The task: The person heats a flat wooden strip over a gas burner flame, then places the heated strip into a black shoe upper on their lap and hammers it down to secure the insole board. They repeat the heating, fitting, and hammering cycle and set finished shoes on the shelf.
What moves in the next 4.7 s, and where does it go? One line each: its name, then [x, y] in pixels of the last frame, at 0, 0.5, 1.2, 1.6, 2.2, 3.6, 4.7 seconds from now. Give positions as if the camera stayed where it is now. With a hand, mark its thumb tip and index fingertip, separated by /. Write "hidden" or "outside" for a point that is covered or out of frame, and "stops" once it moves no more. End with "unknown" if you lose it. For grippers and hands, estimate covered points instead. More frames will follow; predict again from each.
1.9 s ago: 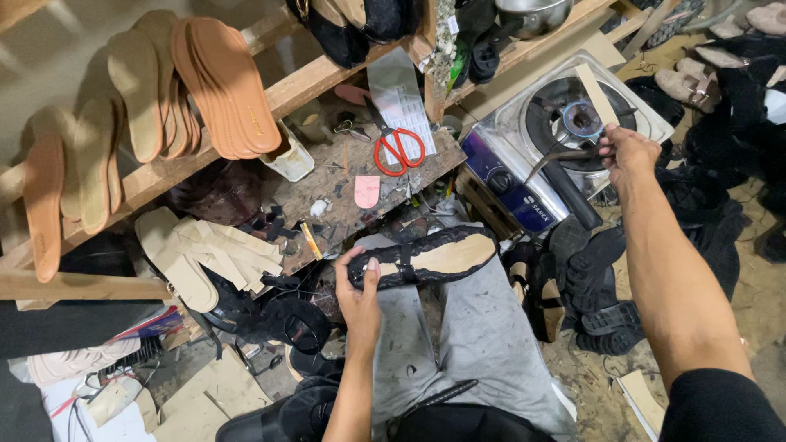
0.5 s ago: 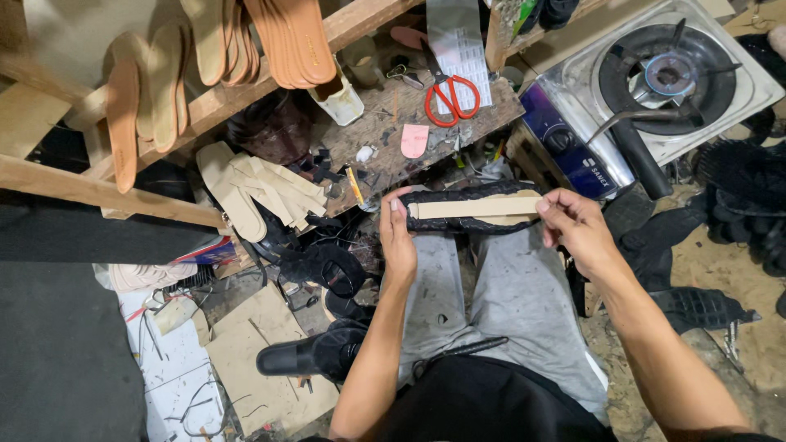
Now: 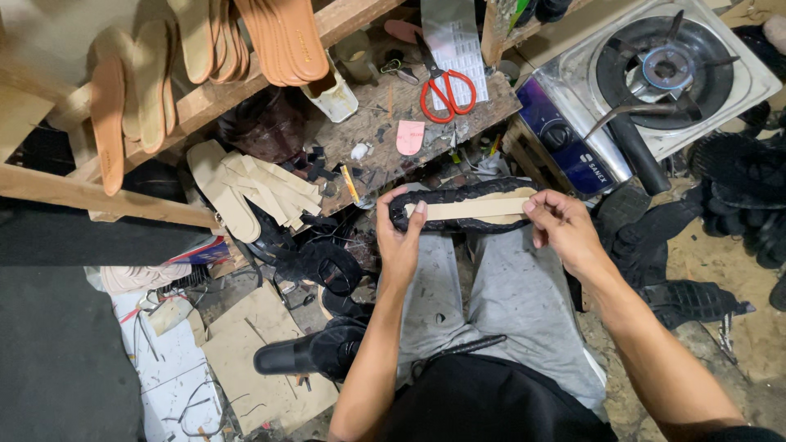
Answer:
black-handled cobbler's hammer: [628, 139] [628, 139] [641, 136] [699, 373] [505, 230] [614, 300] [573, 290]
left hand: [422, 205]/[407, 189] [421, 207]/[406, 195] [423, 201]/[407, 189] [425, 203]/[410, 192] [424, 202]/[408, 190] [391, 198]/[413, 190] [393, 200]/[411, 192]
right hand: [527, 204]/[526, 213] [551, 190]/[547, 194] [625, 154]/[632, 152] [561, 283]/[558, 277] [495, 257]/[507, 239] [538, 285]/[519, 270] [516, 273]/[522, 254]

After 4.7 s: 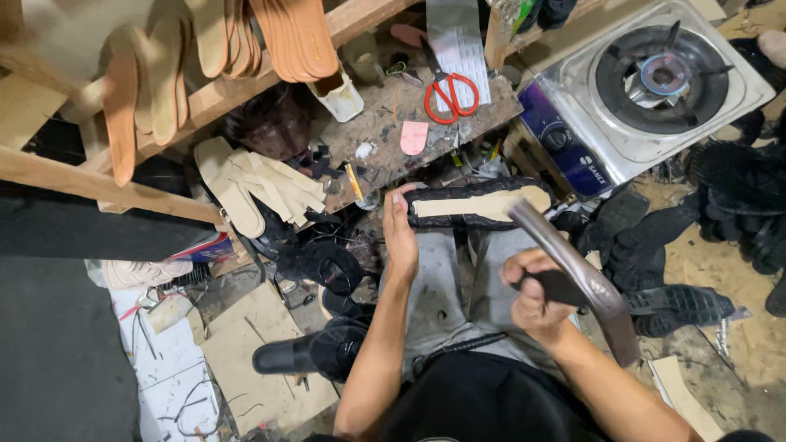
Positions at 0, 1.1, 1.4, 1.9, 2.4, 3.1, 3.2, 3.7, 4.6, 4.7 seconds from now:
black-handled cobbler's hammer: [572, 282] [627, 154] [619, 142] [628, 148] stops
black lace shoe with strap: [476, 205] [484, 247] [473, 252] outside hidden hidden hidden hidden hidden hidden
flat beige strip: hidden hidden hidden hidden hidden [276, 181] [274, 178] [473, 222] [467, 216] [467, 213]
left hand: [397, 198]/[414, 190] [427, 258]/[426, 230] [424, 270]/[431, 255] outside outside [293, 181]/[268, 181] [277, 179]/[258, 174] [448, 234]/[464, 216] outside outside
right hand: [517, 269]/[523, 251] [625, 176]/[646, 162] [617, 161]/[640, 151] [567, 188]/[569, 175] [500, 232]/[497, 219] [507, 230]/[505, 219] [504, 231]/[502, 220] [494, 224]/[495, 204] [519, 221]/[512, 214] [519, 220]/[512, 213]

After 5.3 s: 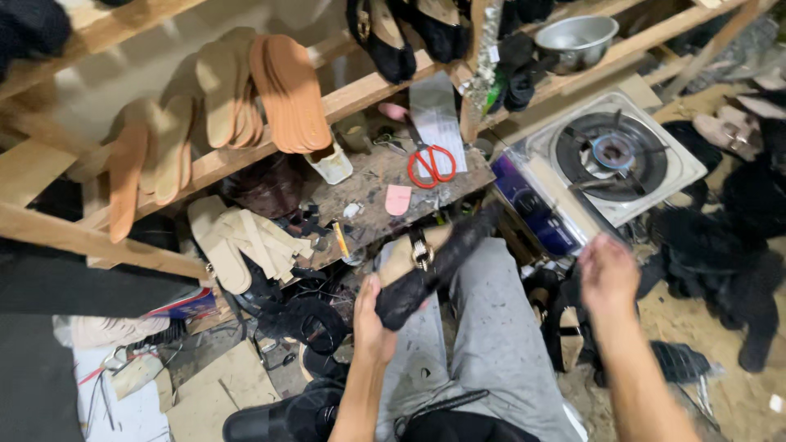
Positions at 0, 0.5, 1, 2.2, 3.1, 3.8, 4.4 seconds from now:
black-handled cobbler's hammer: [592, 217] [592, 217] [592, 217] [592, 217] [579, 205] [562, 252] [487, 285]
black shoe with gold ring buckle: [432, 264] [444, 276] [452, 274] [452, 261] stops
flat beige strip: [564, 200] [628, 129] [631, 138] [478, 235] [451, 258] [453, 257] [440, 258]
left hand: [374, 277]/[387, 266] [402, 285]/[390, 268] [407, 279]/[397, 263] [394, 253]/[396, 242] [407, 256]/[397, 244] stops
right hand: [602, 236]/[604, 232] [640, 147]/[642, 147] [649, 158]/[653, 161] [535, 234]/[532, 230] [571, 220]/[578, 214] [548, 270]/[552, 261] [476, 311]/[477, 310]

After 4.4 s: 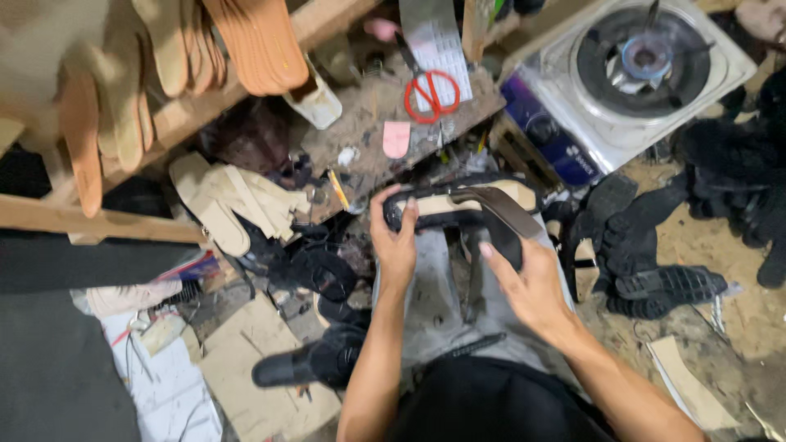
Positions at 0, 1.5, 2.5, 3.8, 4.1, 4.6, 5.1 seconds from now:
black-handled cobbler's hammer: [501, 230] [690, 289] [454, 235] [604, 139] [600, 137] [608, 141] [608, 141]
black shoe with gold ring buckle: [459, 205] [464, 205] [461, 204] [463, 232] [477, 254] [462, 223] [279, 15]
left hand: [412, 204]/[400, 191] [439, 228]/[401, 192] [437, 228]/[404, 190] [402, 243]/[396, 224] [421, 272]/[415, 243] [409, 254]/[425, 232] [265, 64]/[257, 47]
right hand: [489, 257]/[490, 255] [612, 295]/[595, 274] [451, 267]/[452, 246] [603, 159]/[625, 144] [595, 156]/[617, 141] [541, 220]/[541, 213] [489, 253]/[484, 244]

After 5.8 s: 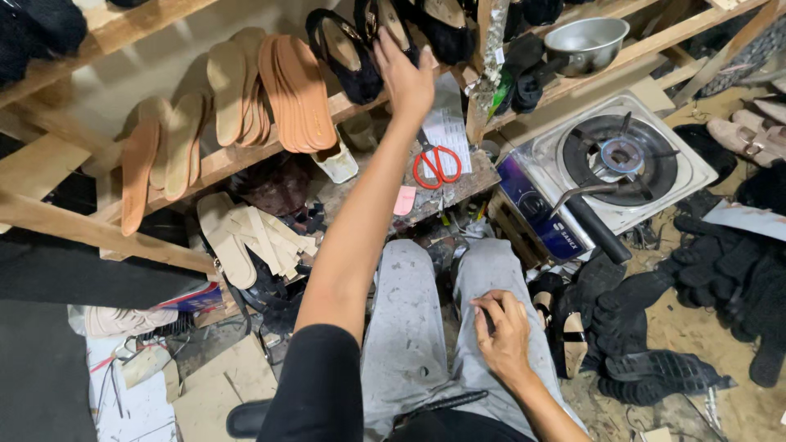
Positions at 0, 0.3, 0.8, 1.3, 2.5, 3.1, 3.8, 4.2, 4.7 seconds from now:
black lace shoe with strap: [387, 27] [375, 44] [450, 266] [443, 285] [443, 285] [448, 284] [444, 269] stops
flat beige strip: hidden hidden hidden [261, 225] [469, 301] [628, 131] [640, 136] [656, 144] [640, 137]
left hand: [424, 43]/[377, 20] [376, 45]/[371, 45] [380, 255]/[401, 254] [282, 240]/[261, 235] [426, 314]/[438, 302] [408, 307]/[395, 277] [398, 263]/[390, 251] stops
right hand: [479, 311]/[475, 302] [480, 309]/[476, 300] [543, 309]/[555, 294] [551, 306]/[553, 289] [509, 290]/[508, 285] [661, 157]/[669, 153] [655, 157]/[662, 157] [663, 159]/[670, 156] [656, 154]/[667, 154]

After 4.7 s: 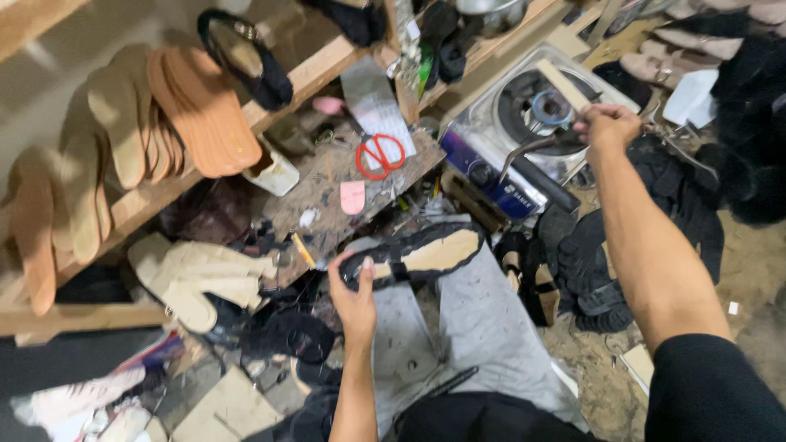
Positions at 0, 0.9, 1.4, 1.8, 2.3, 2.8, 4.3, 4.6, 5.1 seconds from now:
black-handled cobbler's hammer: [536, 177] [536, 177] [536, 177] [534, 173] [526, 184] [455, 271] [434, 266] [416, 282] [474, 264]
black lace shoe with strap: [413, 257] [423, 250] [418, 250] [421, 248] [421, 247] [420, 248] [420, 245] [425, 246] [420, 252]
flat beige strip: [565, 87] [428, 234] [424, 249] [425, 246] [426, 246] [408, 252] [402, 251] [425, 247] [412, 253]
left hand: [368, 262]/[355, 253] [355, 251]/[365, 238] [369, 251]/[364, 241] [375, 247]/[363, 237] [375, 247]/[362, 237] [374, 245]/[360, 236] [343, 247]/[360, 239] stops
right hand: [583, 100]/[592, 99] [482, 228]/[482, 221] [474, 239]/[474, 231] [543, 182]/[563, 159] [519, 208]/[533, 196] [448, 290]/[456, 281] [433, 296]/[445, 290] [410, 303]/[415, 288] [462, 293]/[468, 289]

